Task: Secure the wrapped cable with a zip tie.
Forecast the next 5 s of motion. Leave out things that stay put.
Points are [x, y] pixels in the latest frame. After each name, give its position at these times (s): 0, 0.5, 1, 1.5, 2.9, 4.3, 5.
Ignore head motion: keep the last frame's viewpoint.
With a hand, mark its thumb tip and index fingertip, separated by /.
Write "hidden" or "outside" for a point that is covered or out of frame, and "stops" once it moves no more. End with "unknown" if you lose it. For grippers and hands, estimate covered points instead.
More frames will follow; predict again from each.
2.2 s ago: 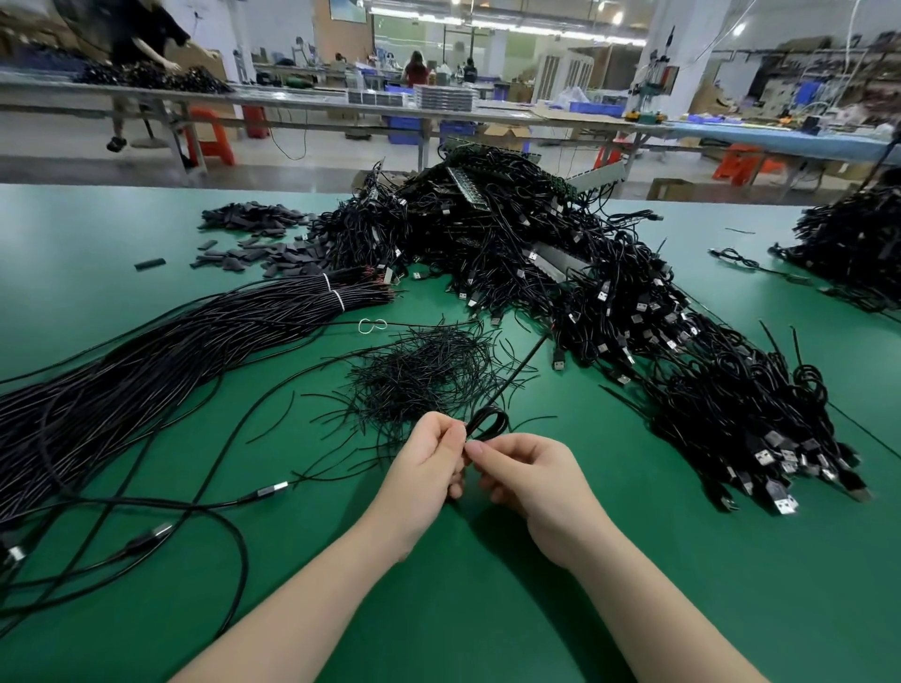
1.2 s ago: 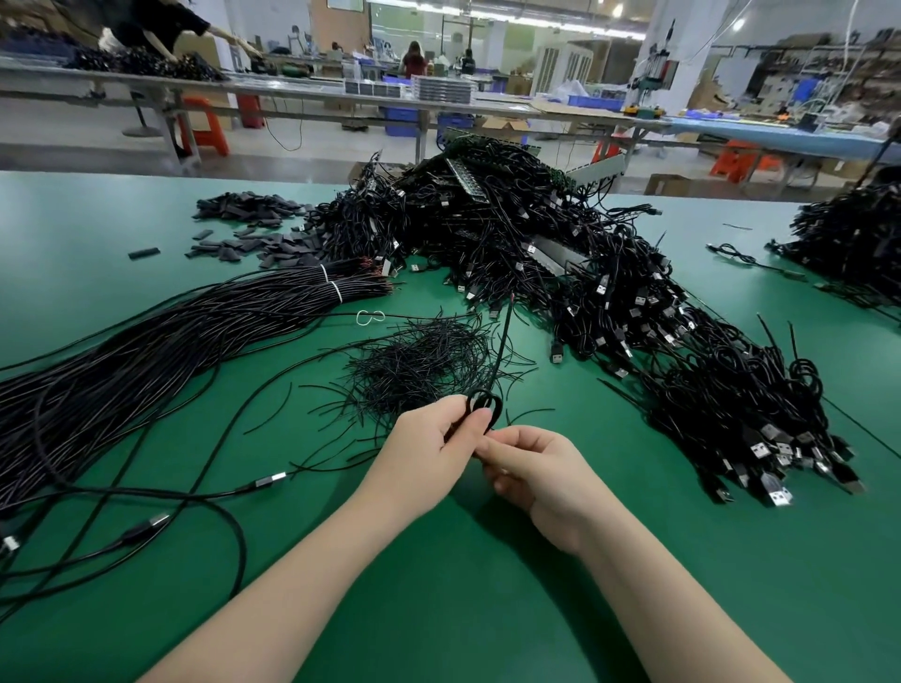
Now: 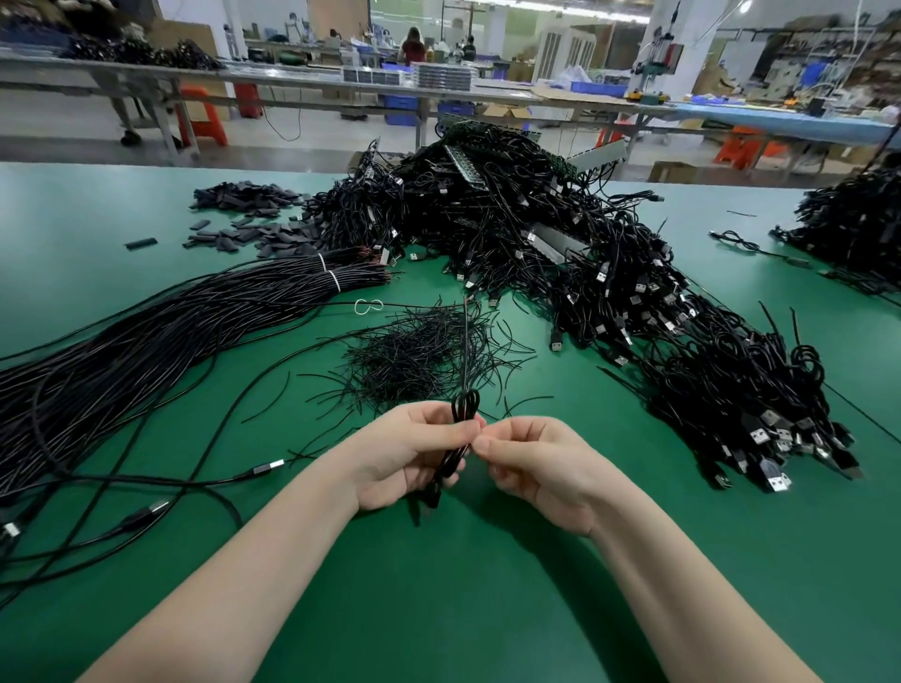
coiled black USB cable: [458, 439] [449, 431] [456, 426] [453, 426] [447, 418] [456, 423] [449, 420]
thin black twist tie: [472, 439] [472, 428] [472, 419] [477, 415] [472, 405] [481, 413] [465, 408]
left hand: [485, 438]/[485, 434] [482, 416]/[475, 433] [476, 404]/[478, 422] [467, 406]/[473, 421] [459, 396]/[468, 403] [474, 410]/[487, 405] [463, 402]/[482, 406]
right hand: [467, 448]/[478, 451] [472, 433]/[486, 441] [496, 418]/[492, 416] [504, 412]/[502, 420] [476, 414]/[484, 419] [472, 419]/[475, 423] [470, 416]/[467, 407]

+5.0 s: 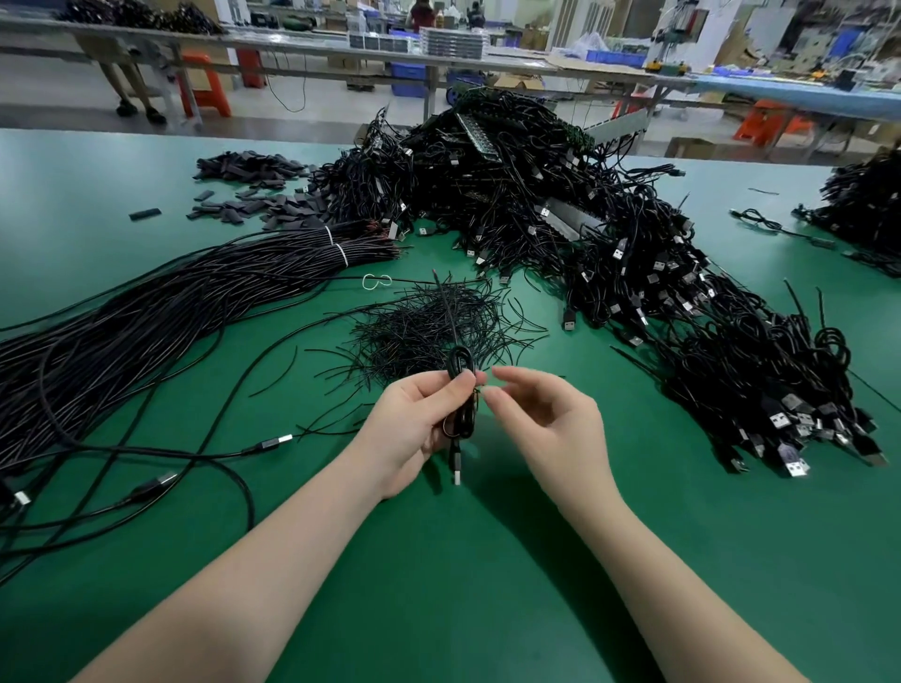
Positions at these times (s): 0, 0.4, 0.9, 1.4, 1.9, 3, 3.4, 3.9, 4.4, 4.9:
coiled black USB cable: [460, 397] [466, 401] [473, 407] [461, 395] [473, 402] [474, 400] [459, 414] [478, 409] [484, 402] [485, 401]
thin black twist tie: [477, 386] [479, 399] [492, 407] [484, 388] [491, 399] [484, 403] [477, 403] [487, 396] stops
left hand: [475, 379]/[495, 384] [480, 391]/[496, 387] [497, 393]/[492, 402] [476, 376]/[472, 387] [485, 398]/[474, 387] [486, 386]/[494, 389] [488, 381]/[487, 412] [491, 400]/[504, 385] [480, 400]/[500, 390] [477, 386]/[503, 386]
right hand: [483, 393]/[480, 385] [480, 409]/[473, 414] [490, 412]/[501, 418] [499, 392]/[493, 381] [482, 405]/[482, 420] [477, 410]/[493, 415] [500, 401]/[494, 402] [490, 403]/[483, 395] [486, 405]/[500, 397] [486, 398]/[503, 391]

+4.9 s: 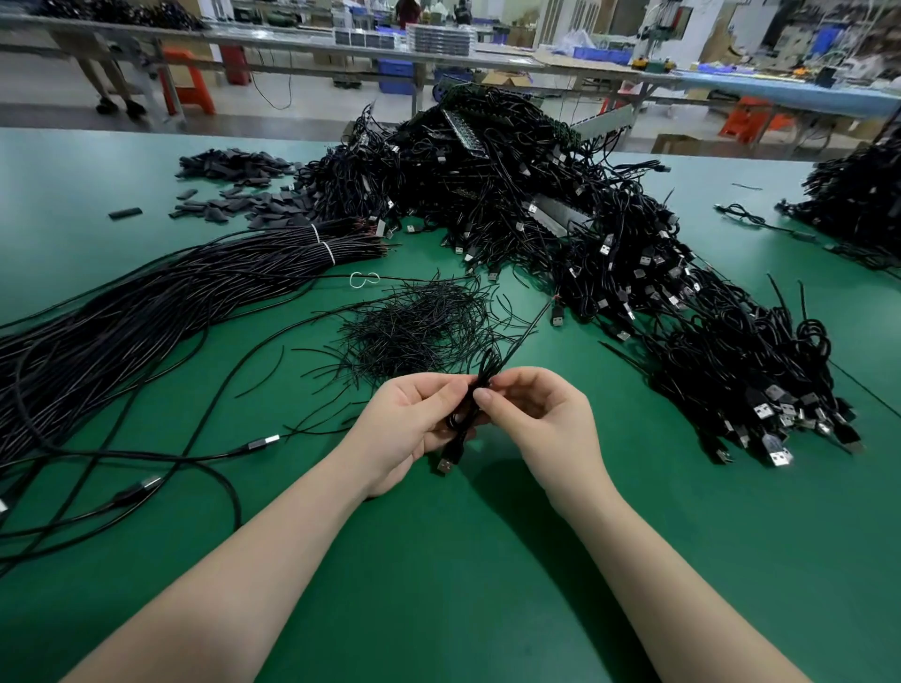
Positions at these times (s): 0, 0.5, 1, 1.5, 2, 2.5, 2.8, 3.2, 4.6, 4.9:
coiled black USB cable: [473, 397] [474, 395] [471, 393] [470, 394] [471, 395] [469, 391] [466, 398] [459, 383] [468, 399] [515, 359]
thin black twist tie: [477, 387] [477, 386] [473, 385] [476, 387] [476, 392] [476, 387] [476, 394] [473, 380] [474, 386] [519, 352]
left hand: [465, 383]/[490, 382] [467, 387]/[482, 379] [460, 383]/[471, 378] [468, 393]/[483, 380] [467, 398]/[480, 378] [473, 387]/[482, 382] [473, 395]/[475, 398] [461, 379]/[468, 368] [469, 386]/[494, 391] [463, 372]/[489, 373]
right hand: [474, 395]/[491, 387] [458, 408]/[486, 390] [474, 391]/[478, 374] [471, 394]/[472, 422] [476, 400]/[478, 407] [480, 388]/[488, 399] [500, 392]/[490, 389] [491, 378]/[483, 378] [475, 385]/[469, 369] [514, 341]/[505, 342]

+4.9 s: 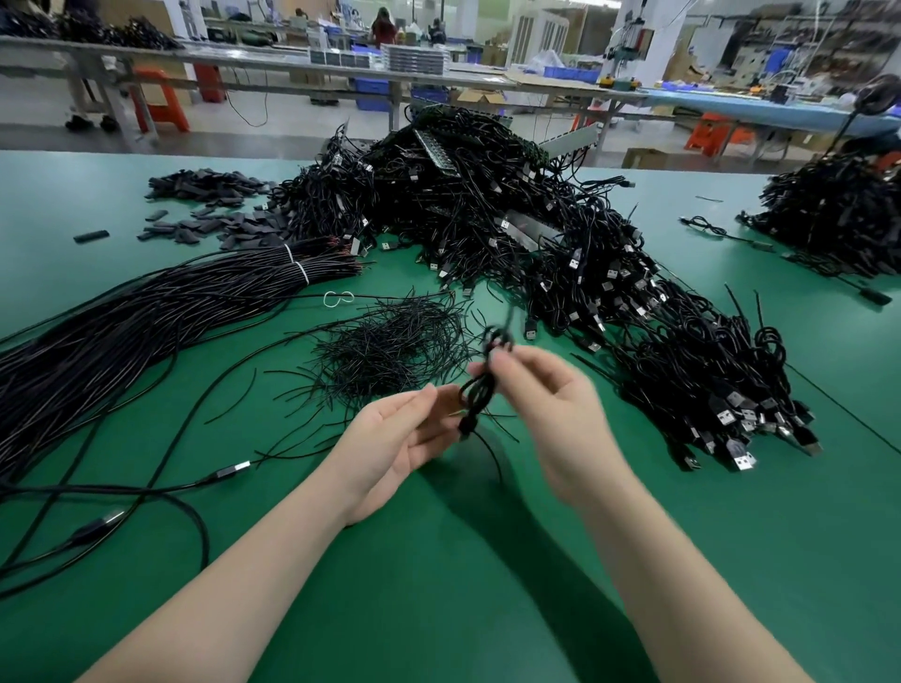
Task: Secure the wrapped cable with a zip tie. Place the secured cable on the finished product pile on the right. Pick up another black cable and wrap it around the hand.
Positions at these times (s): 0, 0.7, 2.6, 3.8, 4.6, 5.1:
black USB cable: hidden [245, 337] outside outside [345, 215] [319, 215]
left hand: [435, 391]/[462, 390] [260, 351]/[253, 329] outside outside [361, 212]/[370, 152] [274, 268]/[300, 289]
right hand: [483, 359]/[474, 361] [613, 335]/[628, 309] [540, 407]/[528, 401] [711, 224]/[720, 233] [353, 232]/[341, 202] outside

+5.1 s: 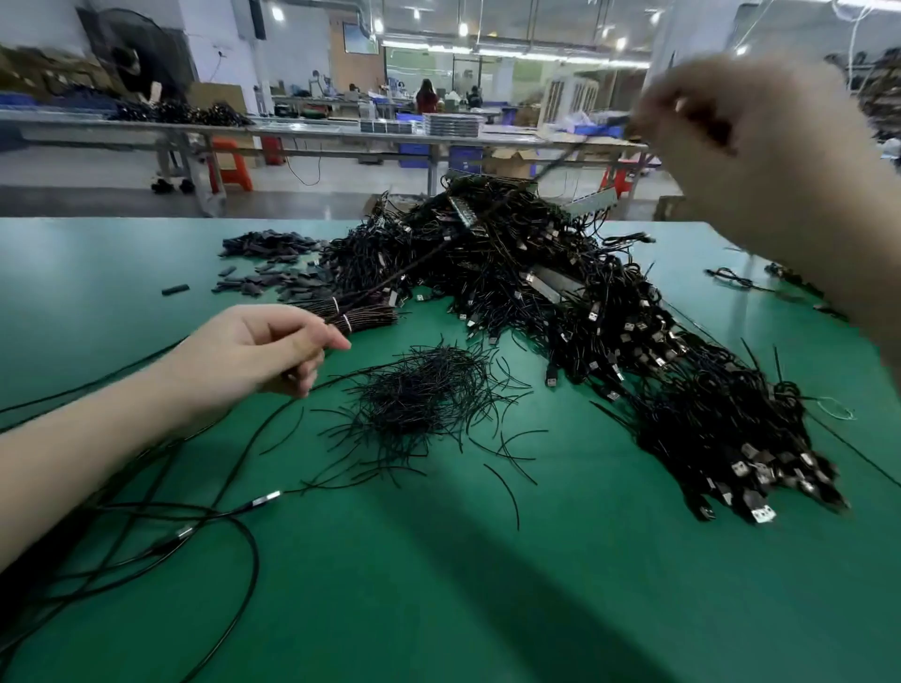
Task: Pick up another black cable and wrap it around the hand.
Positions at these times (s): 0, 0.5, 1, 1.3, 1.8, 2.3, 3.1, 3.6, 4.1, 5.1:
black USB cable: [369, 294] [515, 397] [486, 382] [451, 393] [459, 379] [429, 337] [418, 328] [452, 333] [465, 347] [469, 443]
left hand: [335, 335]/[350, 346] [452, 281]/[440, 297] [428, 279]/[492, 310] [435, 287]/[479, 311] [476, 354]/[489, 416] [419, 257]/[473, 253] [442, 278]/[472, 312] [456, 285]/[495, 294] [478, 299]/[491, 327] [480, 455]/[472, 430]
right hand: [640, 109]/[620, 123] [494, 471]/[493, 419] [464, 321]/[439, 338] [430, 358]/[415, 384] [488, 345]/[511, 389] [438, 383]/[422, 414] [465, 387]/[502, 419] [464, 361]/[456, 393] [443, 365]/[465, 378] [466, 444]/[485, 469]

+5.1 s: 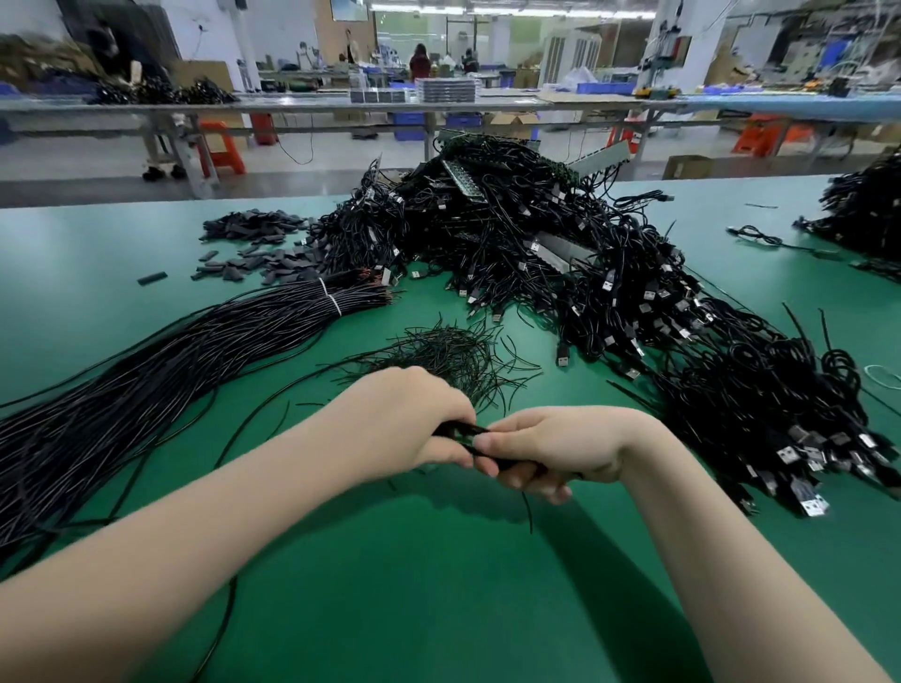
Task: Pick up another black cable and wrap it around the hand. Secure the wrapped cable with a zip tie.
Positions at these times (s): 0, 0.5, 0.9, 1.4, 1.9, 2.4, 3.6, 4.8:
black USB cable: [472, 438] [412, 395] [429, 399] [425, 400] [441, 426] [443, 420] [525, 463] [428, 394]
thin black twist tie: hidden hidden [502, 465] [455, 430] [451, 431] [455, 431] [517, 453] [440, 404]
left hand: [484, 452]/[474, 422] [408, 395]/[403, 427] [424, 414]/[436, 441] [424, 410]/[429, 436] [439, 432]/[442, 433] [434, 428]/[428, 450] [517, 471]/[501, 495] [419, 401]/[426, 441]
right hand: [468, 440]/[491, 469] [525, 380]/[525, 391] [501, 467]/[523, 473] [459, 436]/[463, 435] [451, 421]/[454, 420] [450, 415]/[455, 415] [512, 444]/[517, 450] [432, 410]/[440, 416]

